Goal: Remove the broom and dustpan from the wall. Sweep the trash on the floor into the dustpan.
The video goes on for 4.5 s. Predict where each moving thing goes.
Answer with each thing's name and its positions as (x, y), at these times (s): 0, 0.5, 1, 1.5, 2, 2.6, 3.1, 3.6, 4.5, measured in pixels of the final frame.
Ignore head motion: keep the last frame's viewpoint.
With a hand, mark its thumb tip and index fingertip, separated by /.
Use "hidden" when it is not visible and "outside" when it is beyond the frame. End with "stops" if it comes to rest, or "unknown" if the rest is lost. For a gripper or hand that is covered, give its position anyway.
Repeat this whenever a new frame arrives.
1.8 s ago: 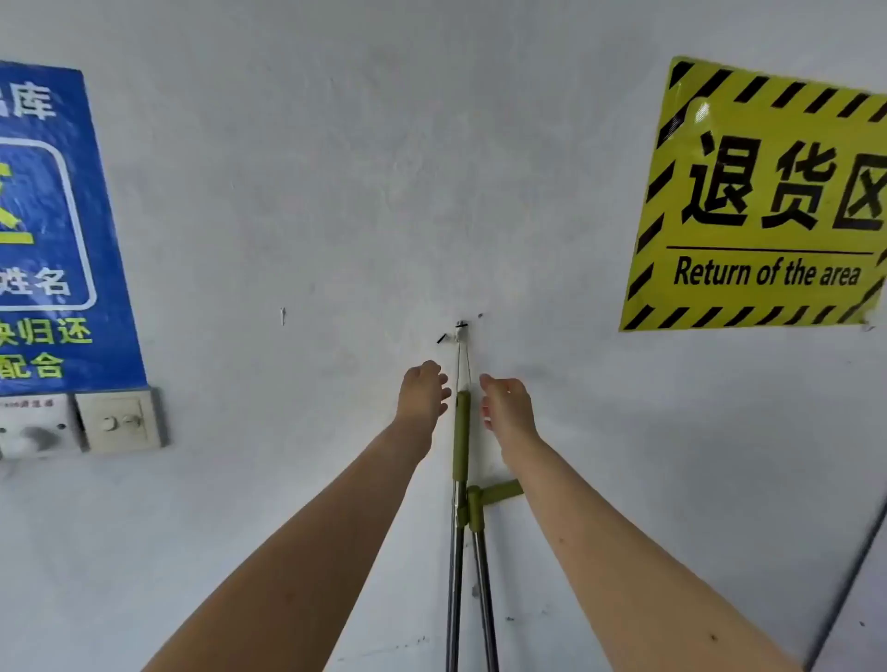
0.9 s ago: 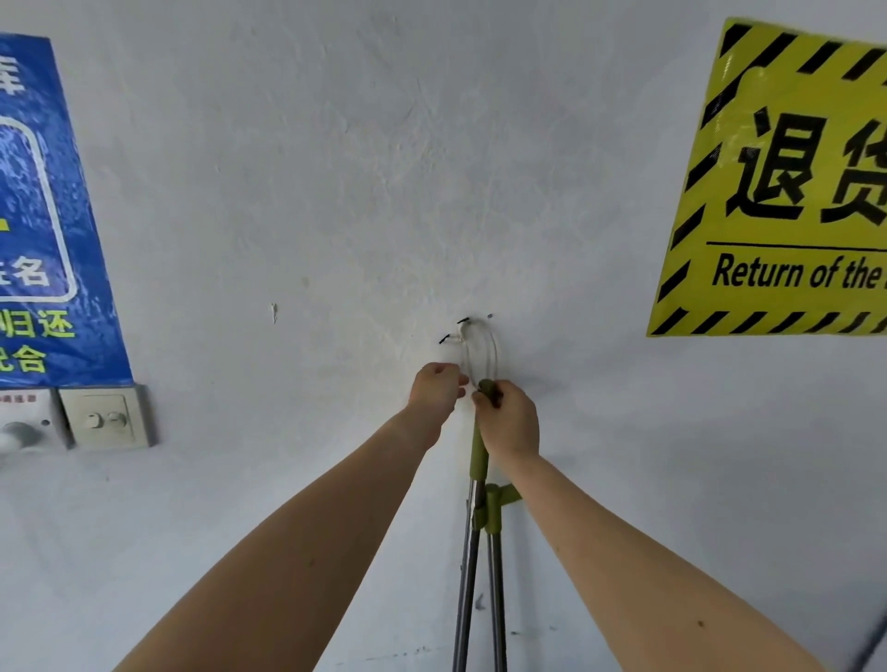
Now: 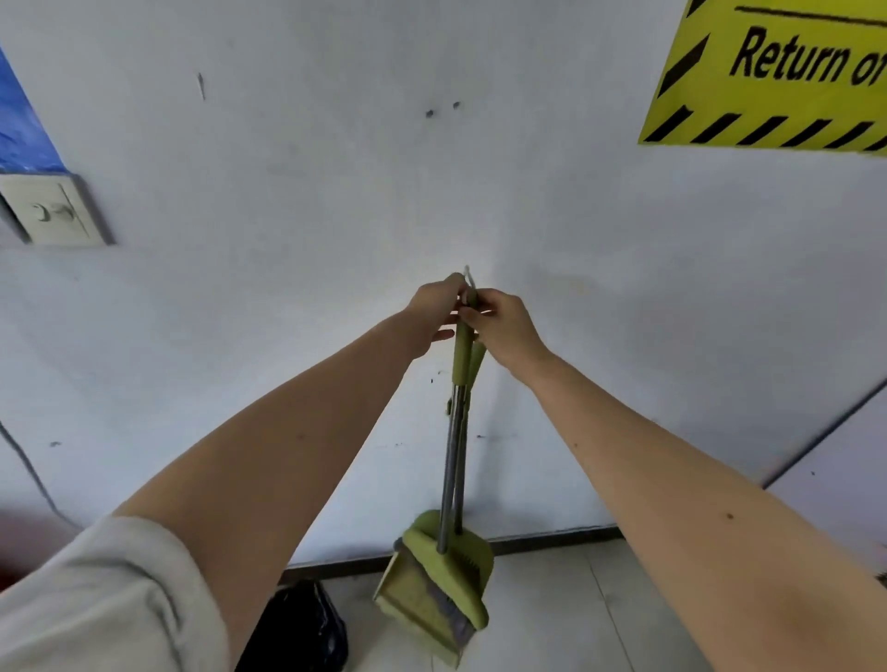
green broom with metal handle: (449, 485) (437, 549) (435, 567) (440, 580) (440, 598) (459, 615) (450, 649) outside outside
green long-handled dustpan: (423, 596) (414, 624) (417, 644) (423, 650) outside outside outside outside outside
left hand: (465, 294)/(475, 302) (451, 433)/(459, 442) (427, 488)/(445, 478) (435, 518)/(443, 525) (445, 545)/(454, 520) (410, 551)/(404, 533) (419, 628)/(397, 615) outside outside
right hand: (465, 310)/(455, 308) (459, 447)/(450, 442) (447, 481)/(439, 474) (436, 480)/(443, 507) (468, 500)/(475, 510) (494, 520)/(495, 532) (498, 565)/(479, 589) outside outside

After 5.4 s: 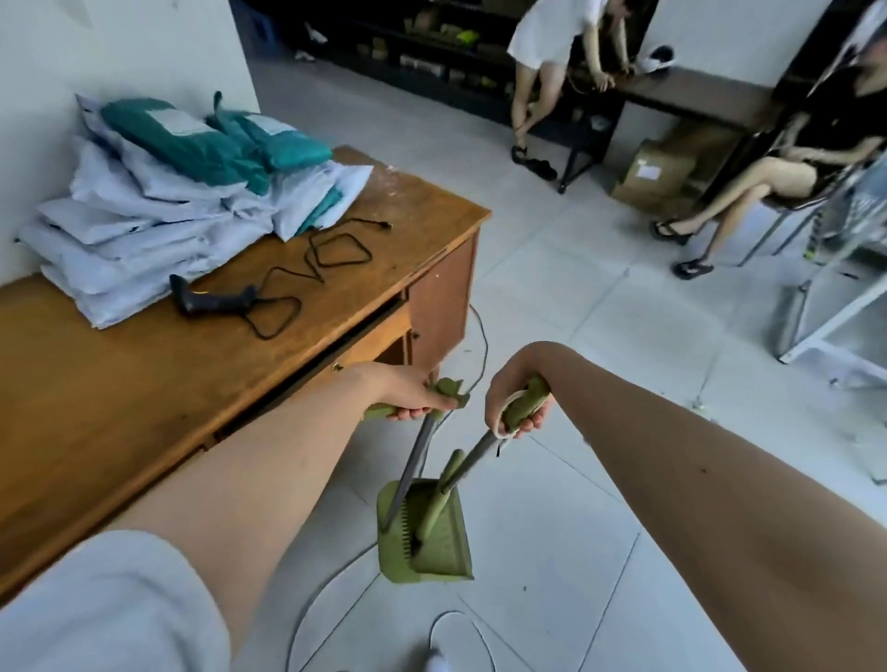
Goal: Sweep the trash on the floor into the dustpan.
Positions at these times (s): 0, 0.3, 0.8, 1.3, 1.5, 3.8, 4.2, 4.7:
green broom with metal handle: (457, 474) (541, 423) (606, 359) (680, 359) (722, 369) (814, 358) (795, 361) (734, 390)
green long-handled dustpan: (420, 536) (499, 468) (569, 389) (619, 394) (636, 403) (542, 499) stops
pile of paper and cardboard scraps: hidden hidden (669, 496) (669, 496) (669, 496) (669, 496) (683, 440) (632, 439)
left hand: (462, 405)/(430, 410) (550, 369)/(518, 373) (612, 335)/(584, 342) (623, 367)/(612, 373) (627, 377)/(619, 383) (758, 317)/(767, 320) (748, 323)/(751, 327) (668, 341)/(671, 347)
right hand: (502, 428)/(511, 426) (591, 403)/(601, 407) (646, 352)/(655, 353) (721, 360)/(730, 356) (760, 369)/(772, 364) (810, 384)/(803, 387) (800, 390)/(803, 387) (753, 421)/(754, 419)

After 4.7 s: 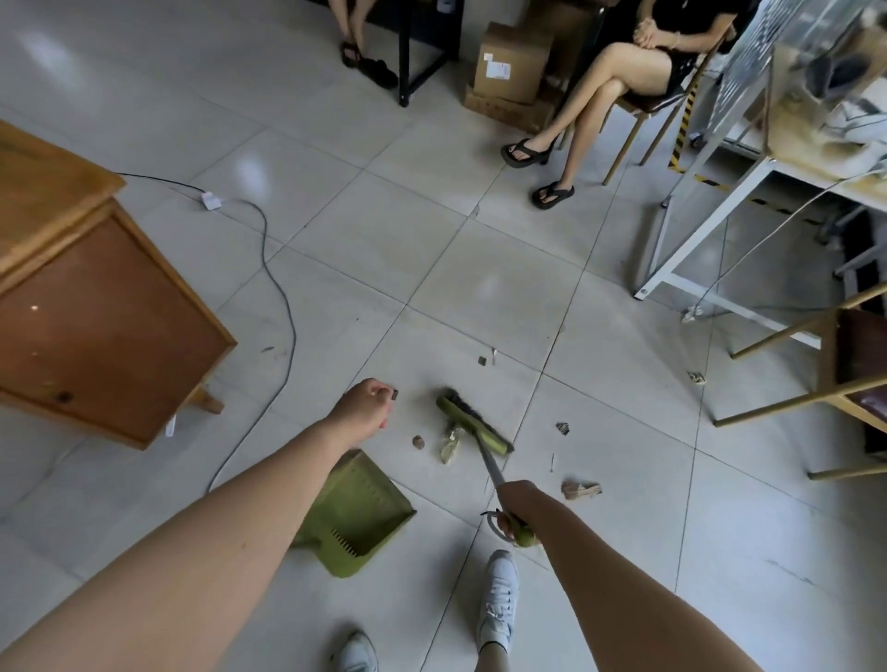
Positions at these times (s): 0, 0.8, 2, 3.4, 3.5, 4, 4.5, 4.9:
green broom with metal handle: (484, 450) (393, 398) (511, 434) (499, 458) (488, 477) (553, 509) (749, 650) (724, 634)
pile of paper and cardboard scraps: (452, 446) (454, 467) stops
left hand: (384, 390)/(393, 397) (299, 401)/(304, 386) (434, 427)/(440, 423) (432, 434)/(437, 427) (423, 457)/(430, 449) (424, 483)/(428, 473) (538, 507)/(542, 515) (534, 511)/(547, 518)
right hand: (505, 499)/(499, 503) (438, 458)/(439, 462) (567, 500)/(575, 520) (530, 525)/(528, 538) (521, 551)/(519, 561) (580, 587)/(569, 596) outside (712, 665)/(696, 671)

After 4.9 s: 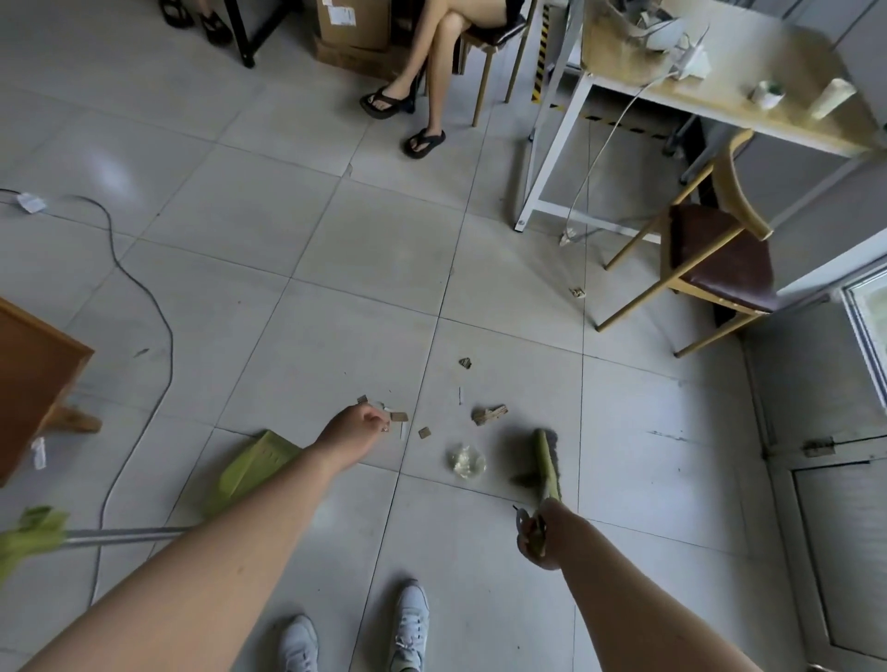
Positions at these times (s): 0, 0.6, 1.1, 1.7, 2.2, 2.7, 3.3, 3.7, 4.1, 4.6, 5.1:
green broom with metal handle: (549, 478) (361, 398) (325, 363) (430, 320) (411, 341) (277, 449) (316, 502) (263, 525) (268, 432) (274, 424) (276, 424)
pile of paper and cardboard scraps: (463, 443) (306, 416) (286, 405) (346, 390) (346, 390) (254, 459) (229, 491) (204, 466) (219, 437) (227, 429) (272, 431)
left hand: (375, 422)/(390, 426) (235, 394)/(254, 398) (180, 364)/(200, 368) (261, 356)/(274, 361) (272, 344)/(288, 348) (106, 423)/(132, 423) (6, 469)/(43, 464) (5, 453)/(47, 446) (3, 450)/(42, 444) (68, 407)/(97, 404) (18, 447)/(48, 445)
right hand: (544, 505)/(527, 512) (342, 420)/(324, 424) (316, 382)/(295, 385) (445, 355)/(436, 355) (417, 380)/(402, 386) (268, 495)/(257, 509) (292, 520)/(269, 538) (238, 455)/(213, 460) (248, 392)/(239, 378) (251, 378)/(247, 367) (282, 372)/(260, 369)

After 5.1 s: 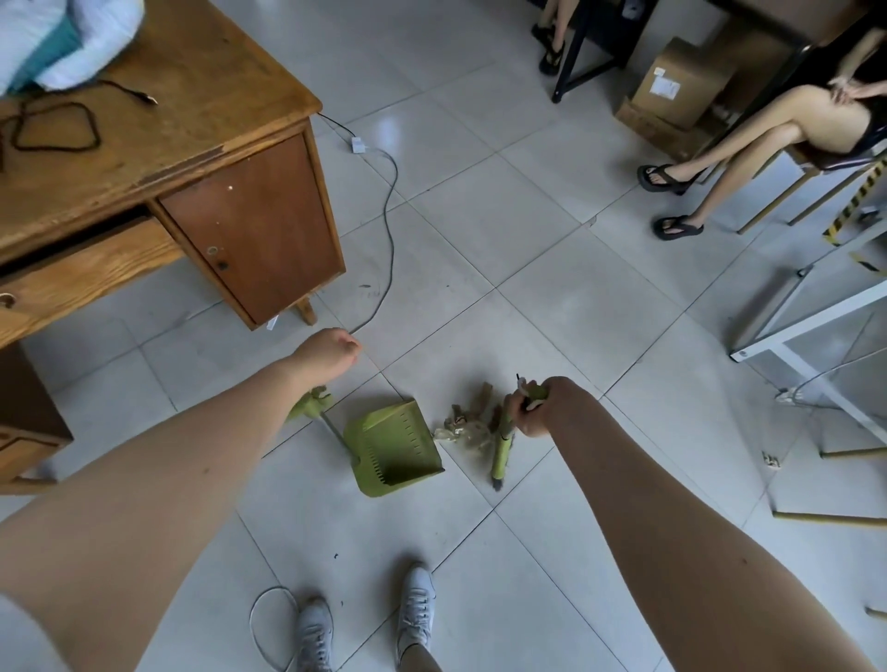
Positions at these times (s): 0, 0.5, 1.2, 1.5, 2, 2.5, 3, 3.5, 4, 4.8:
green broom with metal handle: (506, 436) (500, 431) (474, 447) (465, 458) (394, 457) (339, 469) (390, 425) (349, 468) (348, 464) (361, 491)
pile of paper and cardboard scraps: (468, 425) (456, 434) (456, 434) (456, 434) (411, 439) (369, 448) (391, 444) (378, 445) stops
left hand: (351, 345)/(360, 352) (316, 384)/(319, 389) (303, 403)/(307, 373) (303, 396)/(311, 396) (299, 396)/(308, 396) (303, 392)/(311, 393) (302, 395)/(310, 396) (305, 406)/(315, 403) (288, 419)/(298, 413) (295, 414)/(306, 412)
right hand: (530, 397)/(522, 387) (517, 484)/(510, 481) (482, 484)/(476, 488) (475, 510)/(462, 509) (392, 510)/(381, 509) (345, 516)/(331, 524) (402, 465)/(383, 468) (322, 510)/(310, 519) (345, 505)/(320, 509) (361, 515)/(337, 517)

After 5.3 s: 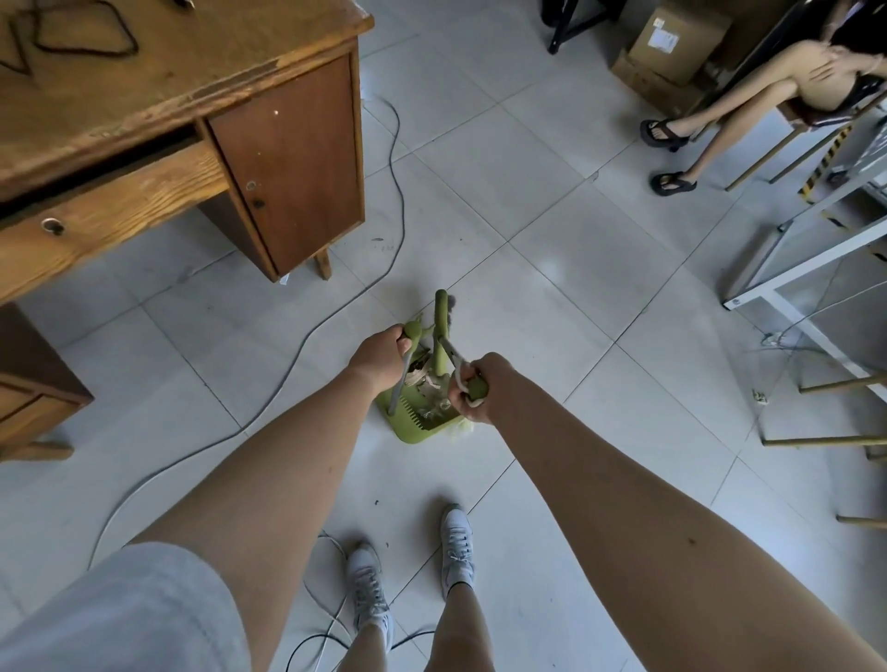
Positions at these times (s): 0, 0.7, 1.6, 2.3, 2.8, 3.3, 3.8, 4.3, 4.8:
green broom with metal handle: (446, 346) (496, 364) (466, 359) (458, 317) (457, 364) (435, 373) (474, 346) (473, 362) (395, 432)
green long-handled dustpan: (419, 402) (425, 392) (421, 393) (424, 396) (422, 391) (408, 402) (425, 392) (444, 400) (381, 480)
pile of paper and cardboard scraps: (434, 396) (438, 386) (435, 385) (429, 379) (430, 373) (419, 387) (432, 370) (441, 384) (372, 456)
left hand: (402, 336)/(406, 340) (407, 329)/(408, 332) (407, 330)/(408, 334) (406, 331)/(407, 333) (405, 330)/(406, 335) (403, 335)/(403, 336) (410, 350)/(391, 347) (423, 365)/(411, 359) (308, 408)/(288, 413)
right hand: (468, 382)/(461, 368) (517, 406)/(502, 400) (484, 350)/(471, 346) (484, 318)/(464, 305) (489, 392)/(478, 385) (457, 405)/(445, 401) (512, 365)/(505, 358) (520, 373)/(502, 365) (438, 400)/(428, 405)

